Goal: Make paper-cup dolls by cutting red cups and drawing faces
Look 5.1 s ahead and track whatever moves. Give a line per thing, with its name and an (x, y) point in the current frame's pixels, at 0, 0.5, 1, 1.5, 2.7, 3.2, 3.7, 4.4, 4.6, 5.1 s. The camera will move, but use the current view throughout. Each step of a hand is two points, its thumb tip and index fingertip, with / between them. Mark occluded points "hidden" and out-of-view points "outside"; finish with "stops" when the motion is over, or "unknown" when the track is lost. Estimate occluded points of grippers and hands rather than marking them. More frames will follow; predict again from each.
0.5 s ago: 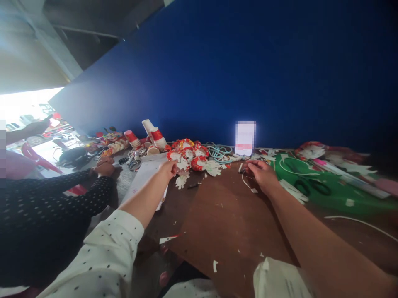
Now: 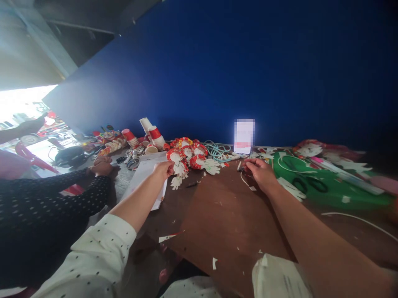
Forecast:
white hand-shaped paper cutout: (292, 189) (292, 189) (292, 189) (292, 189) (292, 189) (292, 189) (292, 189) (293, 174) (278, 162) (258, 162)
thin pen: (249, 162) (254, 159) (266, 155) (311, 140) hidden hidden hidden hidden hidden hidden
left hand: (175, 163)/(172, 162) (200, 162)/(199, 157) (240, 160)/(242, 159) (247, 166)/(246, 166) (248, 165)/(248, 166) (248, 162)/(248, 164) (247, 164)/(247, 166) (247, 163)/(247, 166) (246, 159)/(247, 162) (253, 161)/(254, 165)
right hand: (244, 162)/(245, 161) (250, 158)/(251, 157) (264, 155)/(263, 153) (294, 137)/(292, 135) (264, 173)/(272, 170) (275, 152)/(277, 152) unknown

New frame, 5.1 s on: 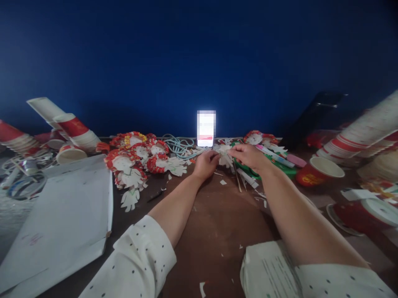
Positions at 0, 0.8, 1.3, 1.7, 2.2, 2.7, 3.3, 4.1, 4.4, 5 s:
white hand-shaped paper cutout: (225, 156) (222, 157) (223, 154) (226, 153) (240, 152) stops
left hand: (219, 155)/(220, 158) (216, 155)/(217, 153) (218, 154)/(218, 154) (211, 149)/(213, 153) (206, 150)/(207, 151) (204, 152)/(204, 154) (209, 156)/(208, 159) (216, 149)/(211, 150) (217, 150)/(211, 149) (213, 145)/(213, 148)
right hand: (227, 152)/(230, 156) (240, 148)/(241, 145) (223, 154)/(225, 156) (226, 150)/(231, 156) (241, 150)/(245, 157) (240, 151)/(242, 157) stops

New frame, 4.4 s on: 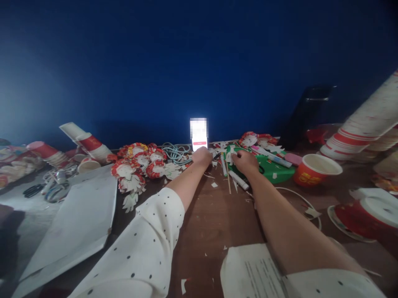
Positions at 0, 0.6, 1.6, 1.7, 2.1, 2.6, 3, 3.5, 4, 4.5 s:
white hand-shaped paper cutout: (231, 156) (231, 155) (232, 154) (232, 154) (234, 162) (216, 159) (214, 161) (212, 158) (215, 159) (231, 166)
white hand-shaped paper cutout: (214, 153) (211, 152) (210, 159) (211, 159) (212, 160) (211, 159) (209, 160) (210, 157) (212, 161) (213, 164)
left hand: (211, 154)/(206, 154) (206, 150)/(207, 152) (204, 161)/(204, 162) (204, 161)/(204, 161) (206, 162)/(206, 162) (207, 161)/(207, 160) (205, 161)/(205, 160) (206, 161)/(207, 161) (208, 161)/(208, 162) (210, 163)/(210, 165)
right hand: (233, 154)/(235, 159) (233, 154)/(235, 160) (232, 154)/(234, 156) (233, 154)/(234, 155) (233, 158)/(236, 160) (218, 163)/(221, 162) (218, 165)/(224, 168) (227, 144)/(228, 147) (212, 159)/(213, 159) (229, 153)/(228, 149)

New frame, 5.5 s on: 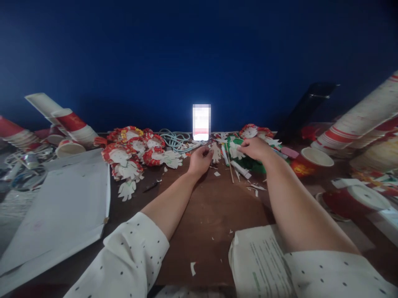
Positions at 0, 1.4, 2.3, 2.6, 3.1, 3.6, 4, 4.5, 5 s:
white hand-shaped paper cutout: (235, 150) (218, 153) (224, 165) stops
left hand: (212, 151)/(212, 153) (212, 151)/(214, 151) (205, 150)/(206, 147) (204, 151)/(204, 146) (206, 151)/(207, 145) (207, 152)/(209, 147) (204, 151)/(208, 146) (205, 152)/(209, 148) (212, 154)/(215, 150)
right hand: (237, 149)/(240, 150) (220, 154)/(217, 150) (229, 144)/(226, 143) (231, 146)/(228, 146) (230, 148)/(228, 148) (228, 149)/(227, 149) (228, 150)/(227, 149) (229, 150)/(227, 149) (232, 147)/(228, 147)

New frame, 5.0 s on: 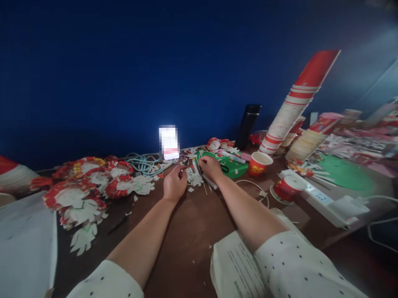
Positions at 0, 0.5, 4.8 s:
right hand: (201, 161)/(198, 161) (198, 159)/(197, 161) (229, 125)/(222, 130)

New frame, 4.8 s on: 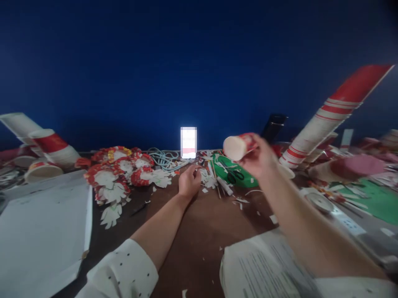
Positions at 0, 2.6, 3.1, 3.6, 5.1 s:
red paper cup: (240, 147) (194, 158) (202, 165) (203, 165) (194, 157)
left hand: (198, 170)/(201, 167) (198, 167)/(199, 161) (211, 179)/(214, 170) (211, 182)/(213, 170) (185, 160)/(185, 164)
right hand: (253, 134)/(245, 137) (222, 144)/(219, 140) (204, 157)/(199, 163) (204, 160)/(196, 163) unknown

